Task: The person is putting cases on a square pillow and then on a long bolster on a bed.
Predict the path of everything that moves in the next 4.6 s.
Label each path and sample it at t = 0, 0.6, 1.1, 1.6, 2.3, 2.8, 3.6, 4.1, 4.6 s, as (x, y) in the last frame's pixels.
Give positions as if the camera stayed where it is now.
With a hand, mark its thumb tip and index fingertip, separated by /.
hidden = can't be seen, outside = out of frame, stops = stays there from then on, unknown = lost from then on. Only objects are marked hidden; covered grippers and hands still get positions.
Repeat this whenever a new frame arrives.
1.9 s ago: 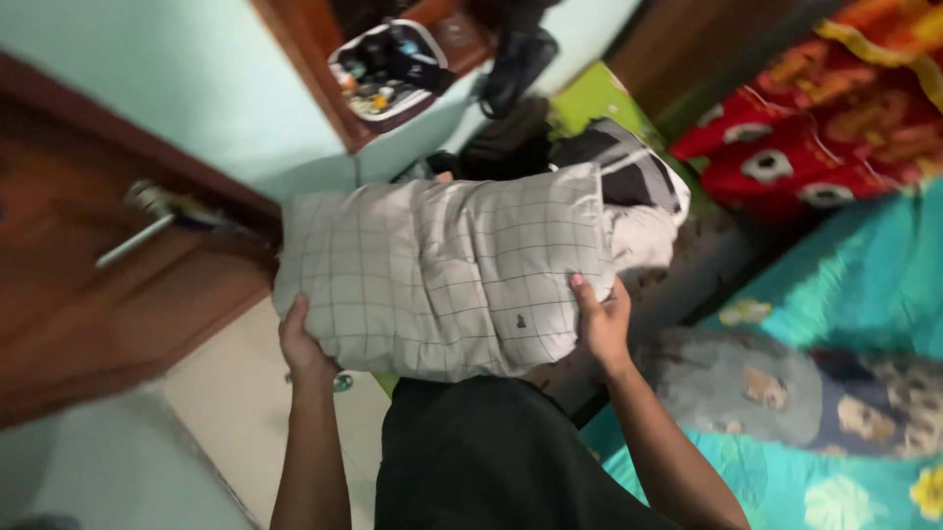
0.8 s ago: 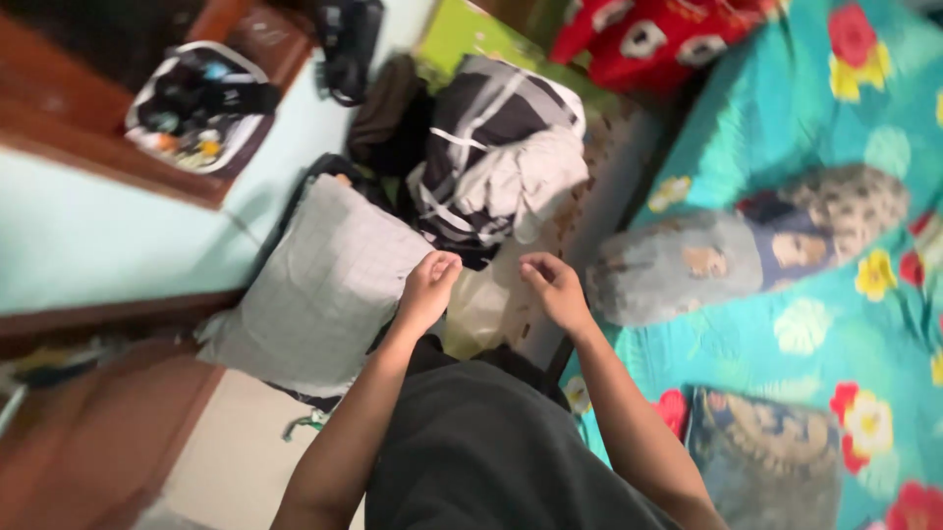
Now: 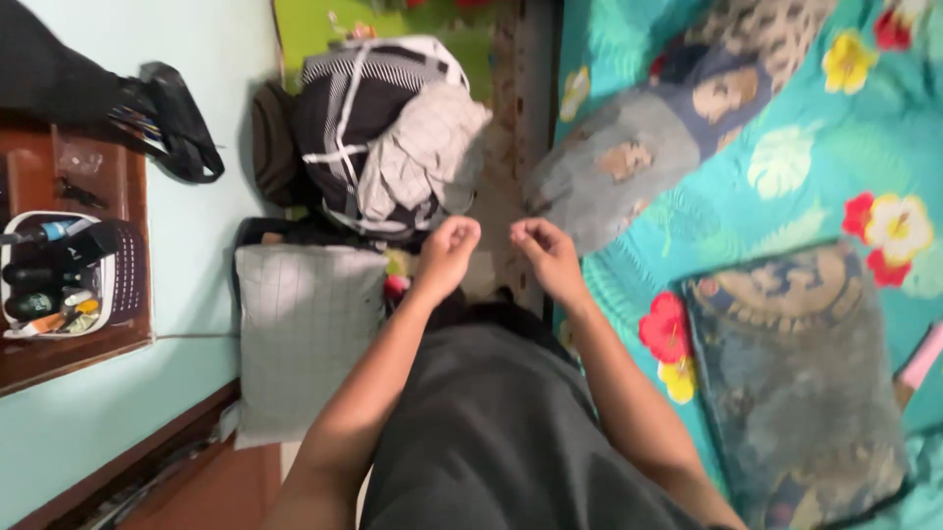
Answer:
light grey checked bolster case: (424, 150) (407, 83) (424, 82) (463, 39) (672, 265) (695, 365) (718, 401) (727, 379) (650, 366)
left hand: (476, 229)/(475, 228) (395, 128)/(389, 124) (396, 111)/(393, 114) (498, 109)/(496, 91) (592, 267)/(636, 217) (658, 286)/(683, 283) (667, 386)/(690, 383) (702, 324)/(700, 320) (610, 351)/(617, 360)
right hand: (519, 230)/(514, 229) (489, 160)/(485, 159) (475, 141)/(472, 142) (466, 134)/(476, 126) (662, 337)/(653, 306) (681, 437)/(666, 428) (668, 415)/(675, 415) (680, 403)/(680, 401) (617, 374)/(614, 381)

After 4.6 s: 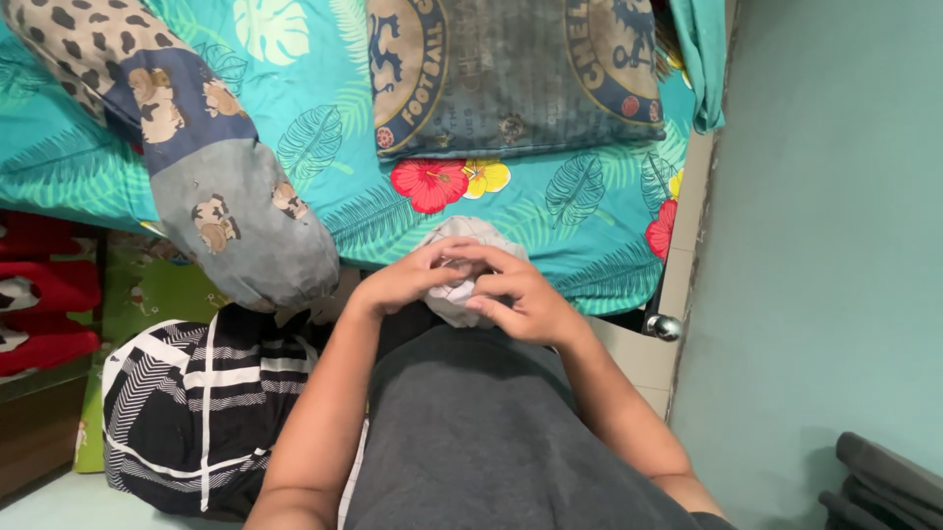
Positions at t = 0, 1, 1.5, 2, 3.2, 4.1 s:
light grey checked bolster case: (469, 268) (379, 268) (358, 298) (339, 300) (238, 229) (292, 224)
grey-blue dog-print bolster: (192, 144) (192, 144) (192, 144) (231, 106) (344, 407) (422, 325)
left hand: (463, 266)/(478, 243) (353, 260)/(356, 261) (320, 313)/(332, 317) (262, 345)/(273, 349) (242, 200)/(242, 181) (272, 236)/(282, 210)
right hand: (473, 306)/(482, 305) (380, 298)/(389, 289) (289, 255)/(239, 256) (296, 196)/(279, 191) (417, 330)/(341, 297) (393, 270)/(371, 221)

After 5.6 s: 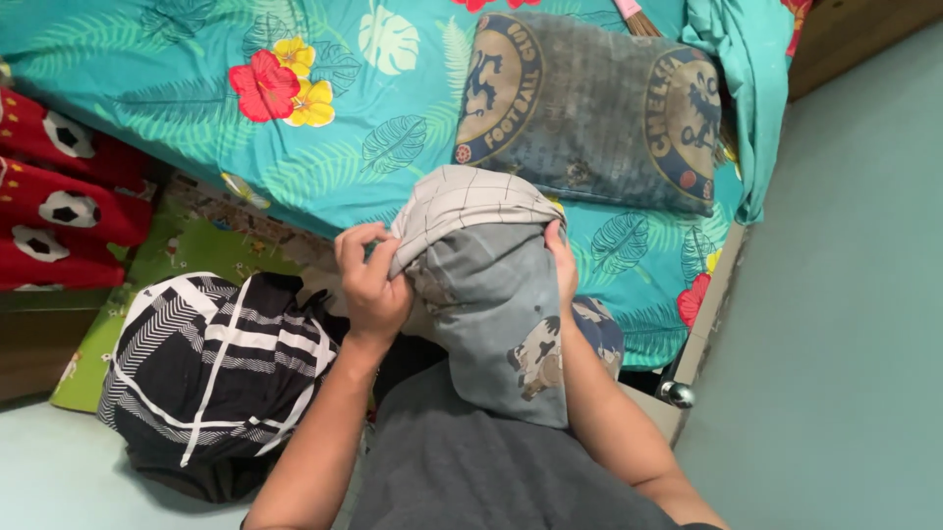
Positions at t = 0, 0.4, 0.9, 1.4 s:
light grey checked bolster case: (469, 203) (456, 190) (396, 154) (408, 90)
grey-blue dog-print bolster: (508, 331) (487, 332) (460, 289) (433, 240)
left hand: (390, 258)/(397, 235) (419, 243)/(426, 219) (341, 215)/(355, 191) (313, 221)/(323, 193)
right hand: (560, 221)/(538, 211) (455, 285)/(512, 195) (492, 196)/(490, 190) (488, 166)/(467, 157)

